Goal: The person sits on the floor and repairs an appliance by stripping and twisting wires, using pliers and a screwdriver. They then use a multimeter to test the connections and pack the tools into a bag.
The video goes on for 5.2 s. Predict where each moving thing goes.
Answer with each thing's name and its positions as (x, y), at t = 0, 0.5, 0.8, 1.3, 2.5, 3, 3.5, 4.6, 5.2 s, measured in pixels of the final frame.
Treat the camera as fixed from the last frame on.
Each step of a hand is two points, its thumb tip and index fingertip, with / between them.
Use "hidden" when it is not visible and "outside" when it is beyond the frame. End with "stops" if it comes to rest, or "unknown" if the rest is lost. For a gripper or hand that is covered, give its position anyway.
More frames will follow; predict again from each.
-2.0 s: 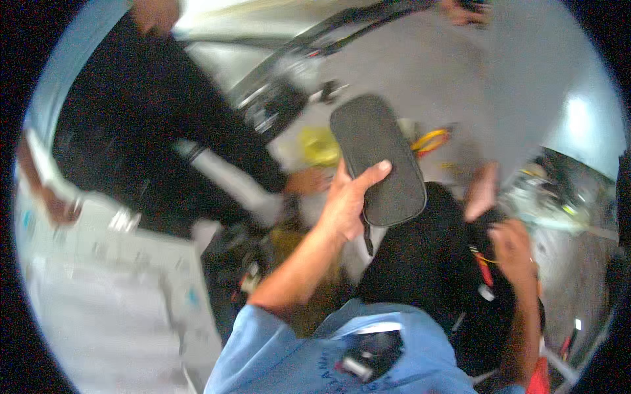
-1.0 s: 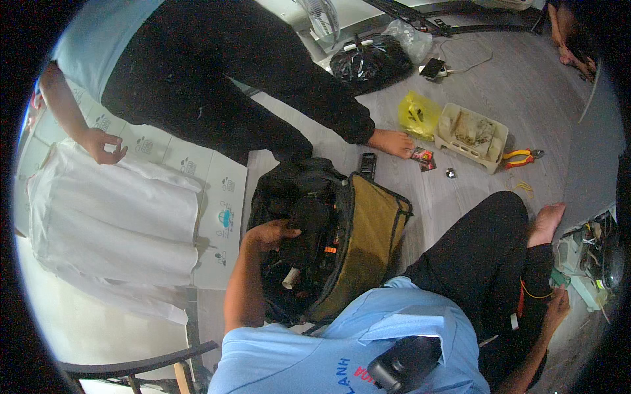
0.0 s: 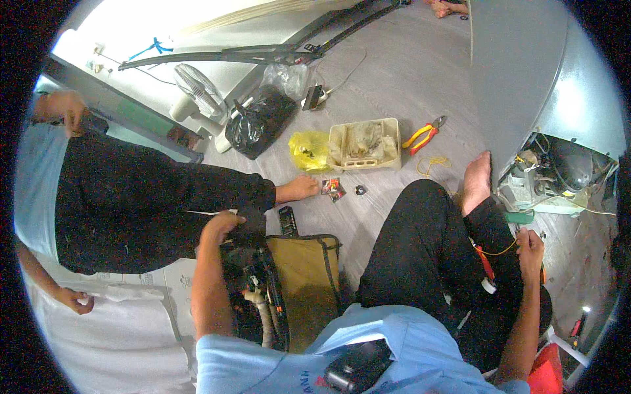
small black flashlight: (580, 323) (580, 323) (580, 323) (580, 323) (540, 254) (497, 278) (487, 282) (473, 284) hidden
small black flashlight box: (288, 222) (288, 222) (291, 219) hidden (466, 232) (472, 226) (470, 226) (471, 224) (476, 235)
left hand: (243, 220)/(238, 222) (271, 218)/(264, 212) (281, 207)/(276, 198) (308, 173)/(304, 160) (450, 204)/(459, 217) (457, 197)/(471, 215) (456, 199)/(471, 217) (451, 196)/(473, 213) (466, 217)/(488, 225)
right hand: (523, 229)/(519, 243) (527, 235)/(522, 248) (524, 238)/(520, 246) (576, 315)/(571, 303) (524, 251)/(536, 239) (475, 280)/(495, 270) (468, 283)/(490, 271) (459, 284)/(473, 266) (454, 291)/(481, 264)

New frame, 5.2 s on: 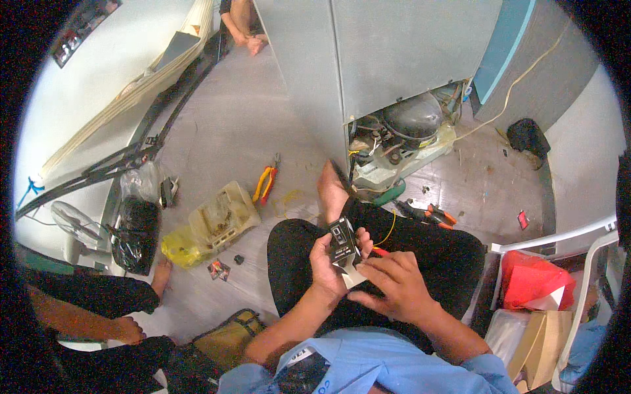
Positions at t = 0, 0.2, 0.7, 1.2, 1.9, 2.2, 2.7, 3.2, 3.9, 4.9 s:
small black flashlight box: (343, 244) (340, 244) (338, 246) (321, 250) (290, 252) (294, 253) (294, 256) (233, 280) (209, 306) (209, 306)
small round black electrical component: (239, 259) (239, 259) (239, 259) (239, 259) (239, 259) (239, 259) (239, 259) (237, 253) (236, 245) hidden
left hand: (327, 234)/(352, 226) (329, 232)/(347, 226) (334, 235)/(339, 225) (326, 239)/(326, 234) (296, 243)/(278, 237) (302, 247)/(291, 240) (297, 249)/(299, 244) (239, 285)/(234, 280) (240, 248)/(236, 240) unknown
right hand: (356, 299)/(359, 268) (357, 287)/(367, 256) (362, 286)/(361, 271) (356, 265)/(352, 251) (333, 268)/(334, 251) (325, 272)/(321, 250) (328, 269)/(318, 264) (329, 278)/(335, 262) (358, 238)/(363, 232) (365, 218)/(370, 216)

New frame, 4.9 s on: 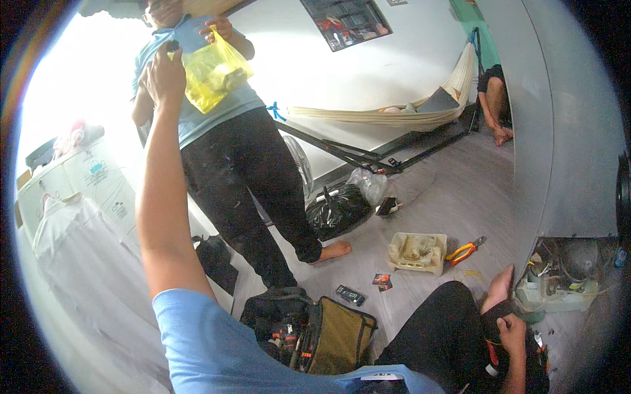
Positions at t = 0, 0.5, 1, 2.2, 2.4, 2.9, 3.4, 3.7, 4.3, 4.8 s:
long yellow wire: (504, 328) (504, 328) (504, 328) (504, 328) (504, 328) (507, 339) (502, 342) (502, 339) (504, 266) (341, 337)
orange and black pliers and wire stripper: (541, 349) (541, 349) (541, 349) (541, 349) (541, 349) (541, 349) (541, 349) (543, 359) (540, 344) (517, 334)
left hand: (178, 52)/(168, 45) (197, 90)/(194, 85) unknown
right hand: (501, 322)/(505, 324) (508, 315)/(511, 317) (503, 316)/(505, 317) (516, 317)/(517, 320) (516, 316)/(517, 321) (491, 361)/(497, 364) (495, 354)/(503, 356) (527, 339)/(537, 335) (536, 350)/(548, 336) (523, 328)/(528, 318)

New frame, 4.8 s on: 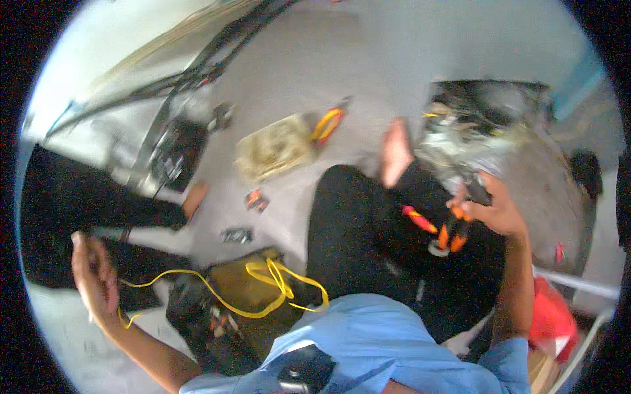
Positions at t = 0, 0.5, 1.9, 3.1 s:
long yellow wire: (258, 300) (211, 307) hidden hidden
orange and black pliers and wire stripper: (460, 219) (430, 233) (364, 248) hidden
red and yellow needle-nose pliers: (419, 220) (419, 220) (413, 216) (349, 237)
roll of black electrical tape: (439, 247) (439, 247) hidden (336, 246)
left hand: (80, 233)/(94, 243) (184, 355)/(179, 355) (335, 216)/(362, 216) (311, 231)/(349, 211)
right hand: (464, 207)/(465, 192) (435, 213)/(433, 198) (421, 236)/(428, 219) (399, 212)/(400, 206)

